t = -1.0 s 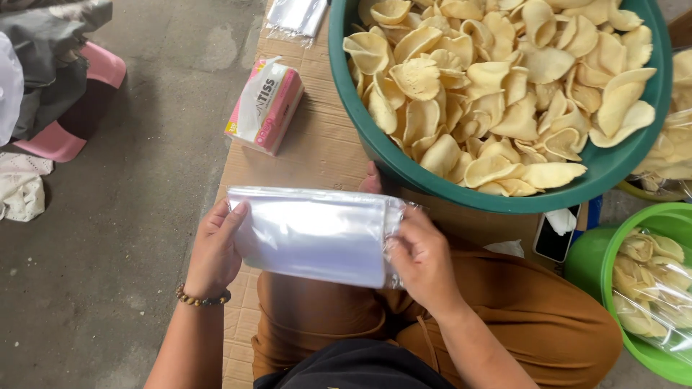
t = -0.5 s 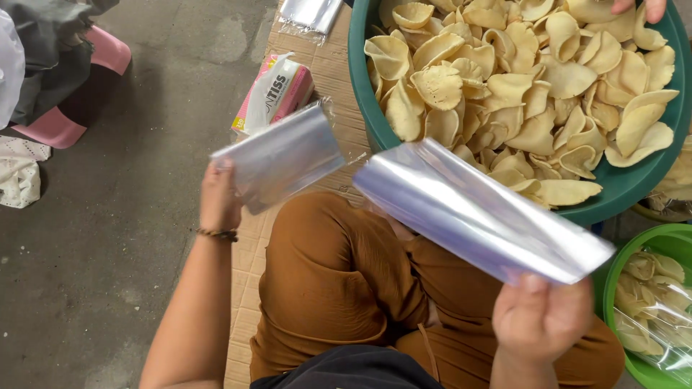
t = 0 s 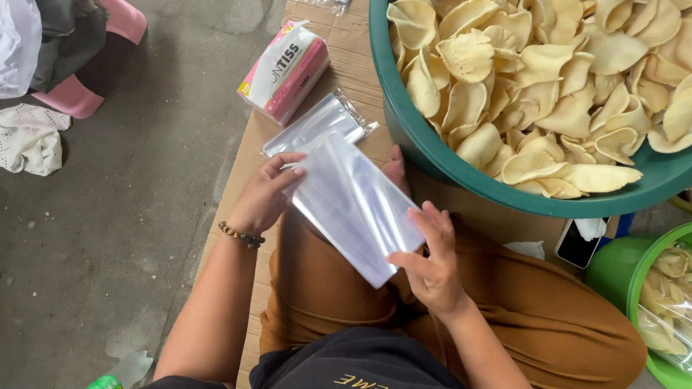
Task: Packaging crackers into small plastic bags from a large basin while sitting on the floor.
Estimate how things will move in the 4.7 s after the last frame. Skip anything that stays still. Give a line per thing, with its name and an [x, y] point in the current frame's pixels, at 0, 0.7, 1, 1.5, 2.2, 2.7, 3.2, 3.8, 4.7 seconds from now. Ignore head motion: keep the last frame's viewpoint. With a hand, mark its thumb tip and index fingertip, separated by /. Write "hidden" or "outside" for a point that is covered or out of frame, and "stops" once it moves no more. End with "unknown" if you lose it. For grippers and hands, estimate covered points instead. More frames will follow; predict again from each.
loose stack of clear plastic bags: [351, 207] [343, 154] [339, 145] stops
single clear plastic bag: hidden hidden [330, 142] [302, 77] [303, 20] outside outside [544, 133] [529, 128]
handful of pale crackers: [466, 59] [466, 59] [466, 59] [466, 59] [466, 59] [496, 29] [592, 52] [616, 131] [591, 102]
left hand: [300, 169]/[301, 159] [294, 143]/[294, 141] [287, 145]/[285, 146] [282, 109]/[252, 94] [305, 46]/[300, 55] [415, 20]/[404, 25] [451, 15]/[450, 12] [507, 114]/[542, 127] [541, 127]/[549, 91]
right hand: [402, 250]/[390, 259] [412, 221]/[413, 198] [440, 240]/[439, 221] [561, 145]/[570, 122] [451, 118]/[464, 46] [481, 80]/[496, 32] [599, 37]/outside [627, 115]/[691, 78] [606, 122]/[617, 101]

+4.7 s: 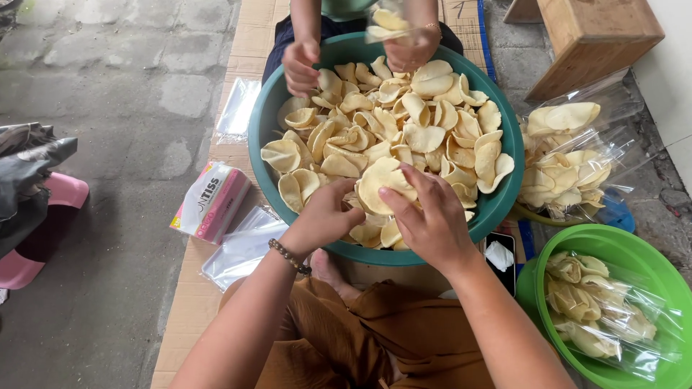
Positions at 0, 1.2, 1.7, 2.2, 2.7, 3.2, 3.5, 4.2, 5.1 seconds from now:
single clear plastic bag: [362, 211] [375, 227] [370, 257] [368, 258] [369, 252] [371, 263] [363, 253] [319, 353] [348, 313]
handful of pale crackers: [386, 187] [421, 211] [402, 234] [421, 229] [471, 210] [401, 220] [369, 251] [319, 365] [346, 323]
left hand: [365, 210]/[369, 183] [363, 230]/[378, 202] [374, 270]/[378, 234] [366, 259]/[377, 238] [357, 256]/[371, 237] [373, 271]/[386, 223] [342, 246]/[354, 197] [321, 356]/[350, 317] [354, 341]/[349, 264]
right hand: [396, 198]/[379, 189] [405, 232]/[422, 197] [381, 258]/[400, 237] [408, 257]/[426, 237] [474, 223]/[492, 221] [398, 246]/[401, 231] [424, 207]/[429, 177] [358, 330]/[350, 306] [396, 270]/[397, 232]

